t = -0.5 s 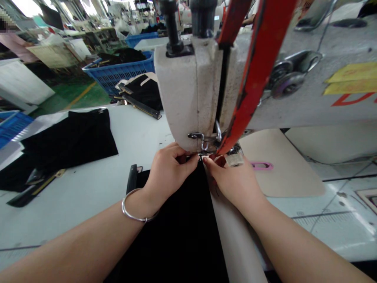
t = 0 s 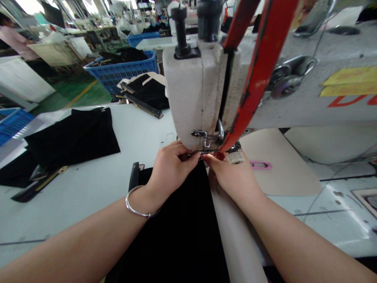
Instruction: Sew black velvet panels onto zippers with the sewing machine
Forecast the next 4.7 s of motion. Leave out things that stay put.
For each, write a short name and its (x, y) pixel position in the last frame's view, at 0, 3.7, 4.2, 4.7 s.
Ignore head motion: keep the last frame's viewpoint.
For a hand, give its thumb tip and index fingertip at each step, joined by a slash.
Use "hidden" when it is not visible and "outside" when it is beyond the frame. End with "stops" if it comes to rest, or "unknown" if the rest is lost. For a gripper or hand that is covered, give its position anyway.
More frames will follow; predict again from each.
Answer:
black velvet panel with zipper and beige strip: (183, 228) (181, 215) (178, 218) (179, 224)
left hand: (198, 155)/(199, 154) (189, 157)/(197, 160) (191, 155)/(194, 160) (195, 157)/(195, 159)

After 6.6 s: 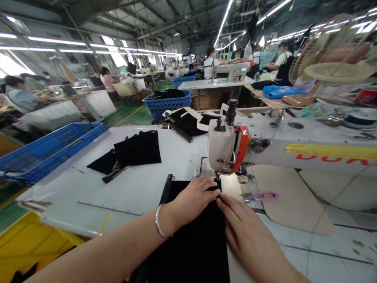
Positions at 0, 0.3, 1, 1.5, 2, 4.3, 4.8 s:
black velvet panel with zipper and beige strip: (197, 240) (197, 238) (196, 233) (196, 234) (195, 232) (196, 237) (201, 220)
pink thread snips: (262, 196) (262, 196) hidden hidden (251, 194) (374, 245) (374, 245)
left hand: (214, 198)/(222, 194) (214, 195)/(222, 191) (216, 193)/(221, 190) (216, 196)/(222, 193) (216, 193)/(221, 190) outside (218, 229)/(227, 210)
right hand: (230, 222)/(217, 201) (230, 221)/(217, 200) (247, 173)/(247, 172) (247, 174)/(246, 171) (262, 202)/(249, 193) unknown

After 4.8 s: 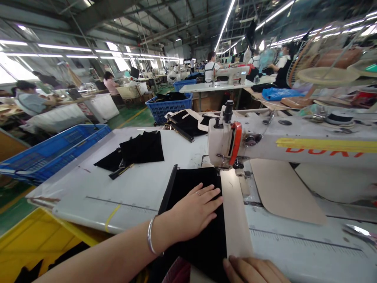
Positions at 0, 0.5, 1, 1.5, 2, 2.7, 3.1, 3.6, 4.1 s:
black velvet panel with zipper and beige strip: (201, 211) (200, 196) (200, 193) (199, 177) (199, 165) (199, 152) (198, 149) stops
left hand: (217, 219)/(226, 202) (218, 245)/(225, 233) (213, 247)/(223, 246) (211, 222)/(220, 220) (211, 200)/(219, 199) (213, 178)/(217, 180) (211, 172)/(216, 175) stops

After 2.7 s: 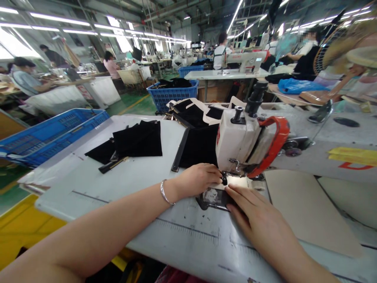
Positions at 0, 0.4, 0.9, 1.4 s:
left hand: (218, 183)/(222, 184) (216, 175)/(222, 179) stops

